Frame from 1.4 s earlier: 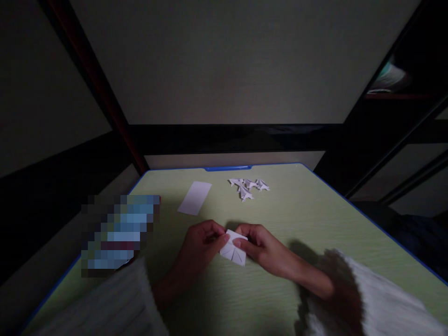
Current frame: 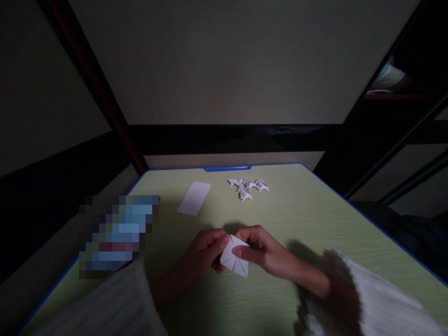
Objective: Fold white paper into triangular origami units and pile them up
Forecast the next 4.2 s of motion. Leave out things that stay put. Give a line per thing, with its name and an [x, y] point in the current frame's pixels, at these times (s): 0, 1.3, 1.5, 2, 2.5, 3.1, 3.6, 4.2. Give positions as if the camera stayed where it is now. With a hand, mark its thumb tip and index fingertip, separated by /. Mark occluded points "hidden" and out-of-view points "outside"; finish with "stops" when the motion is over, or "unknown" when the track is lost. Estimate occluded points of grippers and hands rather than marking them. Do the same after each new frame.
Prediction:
partly folded white origami paper: [234, 255] [233, 262] [231, 254] [230, 244] [229, 247] [229, 239] [226, 233] [224, 239]
left hand: [233, 236]/[225, 257] [236, 248]/[225, 267] [232, 239]/[225, 261] [237, 243]/[231, 252] [234, 242]/[229, 259] [226, 225]/[231, 259] [230, 233]/[229, 252] [231, 236]/[233, 245]
right hand: [232, 250]/[235, 258] [229, 257]/[240, 264] [229, 256]/[235, 257] [229, 255]/[235, 249] [229, 259]/[234, 252] [232, 247]/[243, 245] [232, 244]/[238, 237] [236, 236]/[238, 231]

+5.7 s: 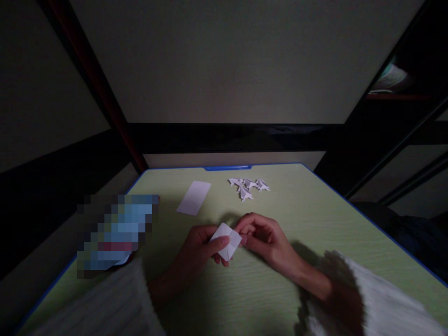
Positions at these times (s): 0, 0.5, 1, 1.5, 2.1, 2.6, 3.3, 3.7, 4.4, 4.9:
partly folded white origami paper: [225, 242] [227, 247] [227, 257] [227, 263] [230, 259] [230, 250] [231, 250] [230, 250] [231, 257] [229, 258]
left hand: [233, 238]/[233, 250] [230, 238]/[232, 252] [232, 251]/[231, 263] [231, 257]/[225, 264] [230, 251]/[223, 266] [233, 243]/[233, 255] [236, 245]/[236, 255] [232, 244]/[235, 254] [238, 251]/[232, 262] [238, 253]/[231, 263]
right hand: [238, 238]/[236, 235] [237, 242]/[233, 246] [237, 249]/[236, 254] [237, 256]/[238, 258] [234, 249]/[237, 252] [234, 235]/[238, 242] [233, 234]/[238, 242] [233, 233]/[240, 240] [234, 245]/[246, 265] [234, 245]/[247, 264]

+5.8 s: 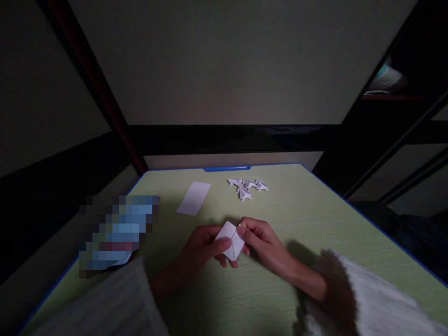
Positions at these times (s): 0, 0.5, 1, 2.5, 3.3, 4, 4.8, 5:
partly folded white origami paper: [230, 241] [227, 241] [229, 245] [224, 235] [225, 240] [222, 235] [225, 240] [226, 240]
left hand: [234, 239]/[240, 249] [234, 240]/[236, 247] [232, 243]/[234, 249] [232, 235]/[233, 243] [233, 235]/[233, 247] [230, 232]/[231, 242] [230, 238]/[234, 247] [228, 238]/[234, 247]
right hand: [237, 227]/[245, 247] [232, 230]/[238, 243] [233, 232]/[240, 244] [235, 237]/[232, 242] [234, 242]/[233, 248] [233, 236]/[239, 242] [236, 240]/[243, 242] [237, 239]/[244, 241]

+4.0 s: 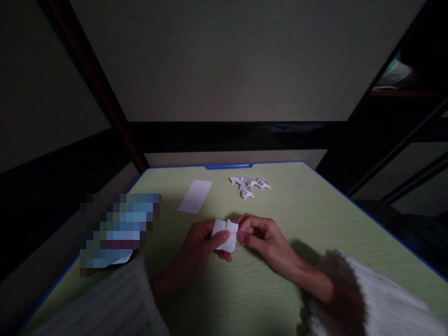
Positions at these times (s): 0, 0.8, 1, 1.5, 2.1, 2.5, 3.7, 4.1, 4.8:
partly folded white origami paper: [225, 235] [227, 240] [228, 240] [230, 246] [227, 240] [231, 248] [231, 230] [230, 235] [231, 248]
left hand: [233, 232]/[234, 242] [233, 238]/[236, 247] [231, 238]/[236, 247] [238, 243]/[238, 256] [234, 236]/[237, 249] [240, 245]/[236, 250] [230, 233]/[231, 237] [234, 234]/[235, 242] [234, 245]/[231, 253]
right hand: [236, 236]/[243, 243] [239, 240]/[247, 243] [240, 240]/[248, 242] [237, 244]/[255, 233] [238, 234]/[248, 231] [237, 239]/[246, 253] [238, 234]/[245, 222] [238, 238]/[239, 232] [237, 242]/[244, 250]

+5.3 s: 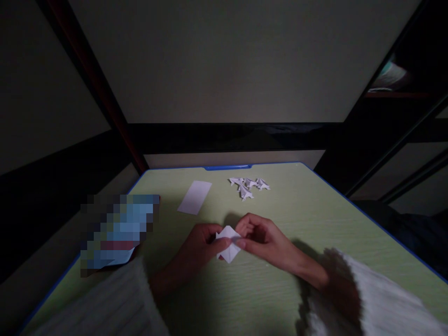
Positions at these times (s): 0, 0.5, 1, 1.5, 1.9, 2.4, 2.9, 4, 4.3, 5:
partly folded white origami paper: [229, 244] [229, 245] [230, 256] [232, 255] [232, 251] stops
left hand: [231, 240]/[230, 248] [233, 242]/[232, 247] [233, 246]/[229, 254] [234, 248]/[230, 258] [233, 243]/[230, 253] [235, 241]/[234, 251] stops
right hand: [236, 241]/[239, 239] [239, 244]/[237, 245] [238, 247]/[237, 253] [235, 246]/[237, 250] [234, 241]/[236, 243] [236, 233]/[237, 239] [234, 233]/[240, 239] [235, 236]/[242, 249] [236, 240]/[243, 246] [235, 237]/[241, 255]

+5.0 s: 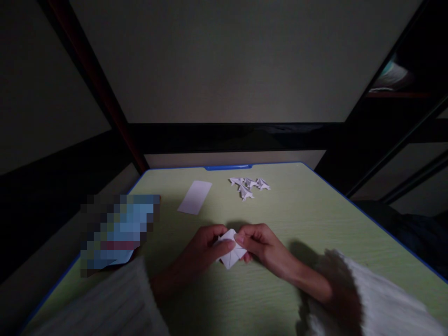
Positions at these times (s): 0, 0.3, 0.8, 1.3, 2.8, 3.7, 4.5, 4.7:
partly folded white origami paper: [232, 248] [231, 250] [231, 247] [233, 239] [227, 235] [227, 234] [222, 233] [223, 233]
left hand: [236, 243]/[231, 250] [236, 244]/[231, 252] [232, 246]/[232, 249] [233, 240]/[235, 248] [233, 236]/[236, 241] [233, 235]/[235, 238] [231, 230]/[232, 241] [232, 230]/[233, 241]
right hand: [235, 238]/[240, 255] [233, 237]/[240, 255] [233, 235]/[241, 255] [237, 228]/[243, 247] [234, 239]/[237, 238] [237, 237]/[235, 242] [233, 233]/[240, 240] [236, 235]/[242, 240]

